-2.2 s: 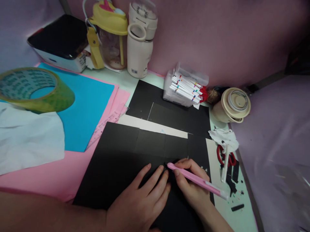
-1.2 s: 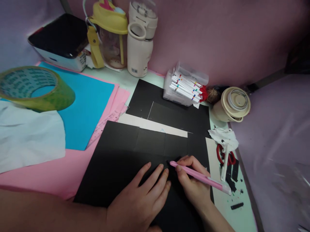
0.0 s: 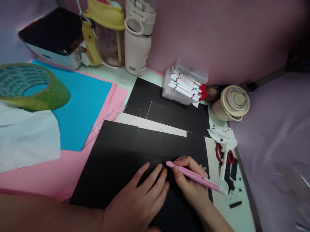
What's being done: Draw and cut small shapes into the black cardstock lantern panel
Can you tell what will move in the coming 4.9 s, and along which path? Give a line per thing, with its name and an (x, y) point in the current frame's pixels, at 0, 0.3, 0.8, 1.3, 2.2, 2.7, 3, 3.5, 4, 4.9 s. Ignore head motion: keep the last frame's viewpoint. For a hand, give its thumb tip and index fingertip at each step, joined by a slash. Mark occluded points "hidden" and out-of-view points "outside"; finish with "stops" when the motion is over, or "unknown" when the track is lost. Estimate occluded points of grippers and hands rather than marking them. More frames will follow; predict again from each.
pink pen-style craft knife: (196, 177) (198, 177) (199, 177) (196, 178) (199, 177) (198, 175) (215, 182) (199, 180) (199, 184) (191, 194)
right hand: (175, 166)/(175, 168) (176, 164)/(177, 169) (177, 165)/(178, 169) (175, 166)/(175, 168) (177, 164)/(179, 169) (178, 163)/(180, 171) (191, 166)/(189, 165) (180, 162)/(179, 162) (178, 165)/(177, 169) (174, 167)/(174, 174)

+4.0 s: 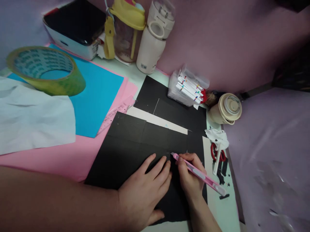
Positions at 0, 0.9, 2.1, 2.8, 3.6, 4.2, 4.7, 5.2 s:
pink pen-style craft knife: (199, 173) (193, 181) (195, 184) (194, 180) (194, 183) (195, 180) (194, 182) (195, 182)
right hand: (181, 157)/(180, 161) (177, 159)/(178, 164) (177, 161)/(180, 170) (178, 158)/(178, 163) (176, 161)/(179, 170) (177, 158)/(178, 164) (177, 160)/(179, 167) (177, 160)/(179, 168)

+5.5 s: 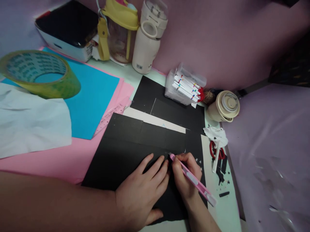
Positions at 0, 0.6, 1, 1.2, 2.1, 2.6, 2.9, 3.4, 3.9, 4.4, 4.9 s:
pink pen-style craft knife: (193, 179) (191, 180) (192, 182) (192, 182) (193, 180) (193, 173) (193, 173) (192, 174) (190, 179) (191, 182) (191, 185)
right hand: (176, 157)/(177, 163) (174, 159)/(176, 165) (174, 160)/(178, 168) (174, 160)/(177, 169) (178, 164)/(174, 162) (180, 158)/(175, 162) (179, 158)/(175, 164) (179, 158)/(173, 161) (171, 162)/(169, 161) (172, 163)/(171, 164) (172, 164)/(172, 167)

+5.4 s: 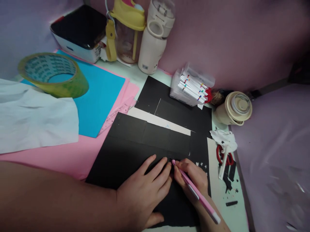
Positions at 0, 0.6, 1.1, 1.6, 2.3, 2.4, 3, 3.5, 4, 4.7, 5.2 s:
pink pen-style craft knife: (195, 190) (196, 182) (196, 181) (195, 187) (197, 188) (197, 188) (196, 181) (195, 181) (196, 186) (197, 185) (205, 174)
right hand: (176, 167)/(174, 168) (177, 163)/(175, 162) (176, 164)/(175, 163) (176, 165)/(174, 166) (177, 166)/(174, 167) (177, 166)/(175, 168) (177, 163)/(175, 162) (176, 163)/(175, 162) (176, 165)/(175, 166) (178, 166)/(177, 170) (185, 160)/(185, 163)

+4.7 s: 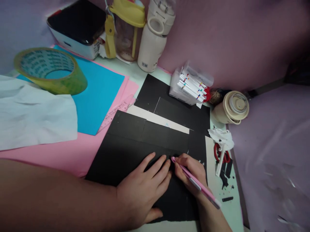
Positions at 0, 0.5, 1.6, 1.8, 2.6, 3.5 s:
pink pen-style craft knife: (195, 182) (203, 171) (199, 172) (198, 172) (195, 175) (213, 172)
left hand: (167, 212)/(172, 173) (166, 217)/(172, 175) (158, 145)/(164, 125) (158, 144)/(166, 127) (160, 145)/(166, 130) (162, 146)/(166, 134)
right hand: (176, 163)/(175, 167) (184, 158)/(184, 161) (180, 160)/(179, 162) (179, 161)/(178, 163) (175, 162)/(175, 165) (201, 155)/(202, 147)

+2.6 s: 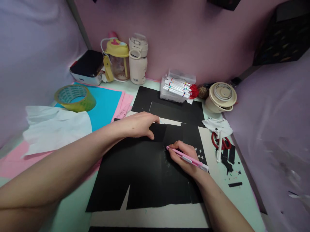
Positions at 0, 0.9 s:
pink pen-style craft knife: (187, 158) (199, 150)
right hand: (169, 150)/(170, 153) (186, 139)/(186, 132)

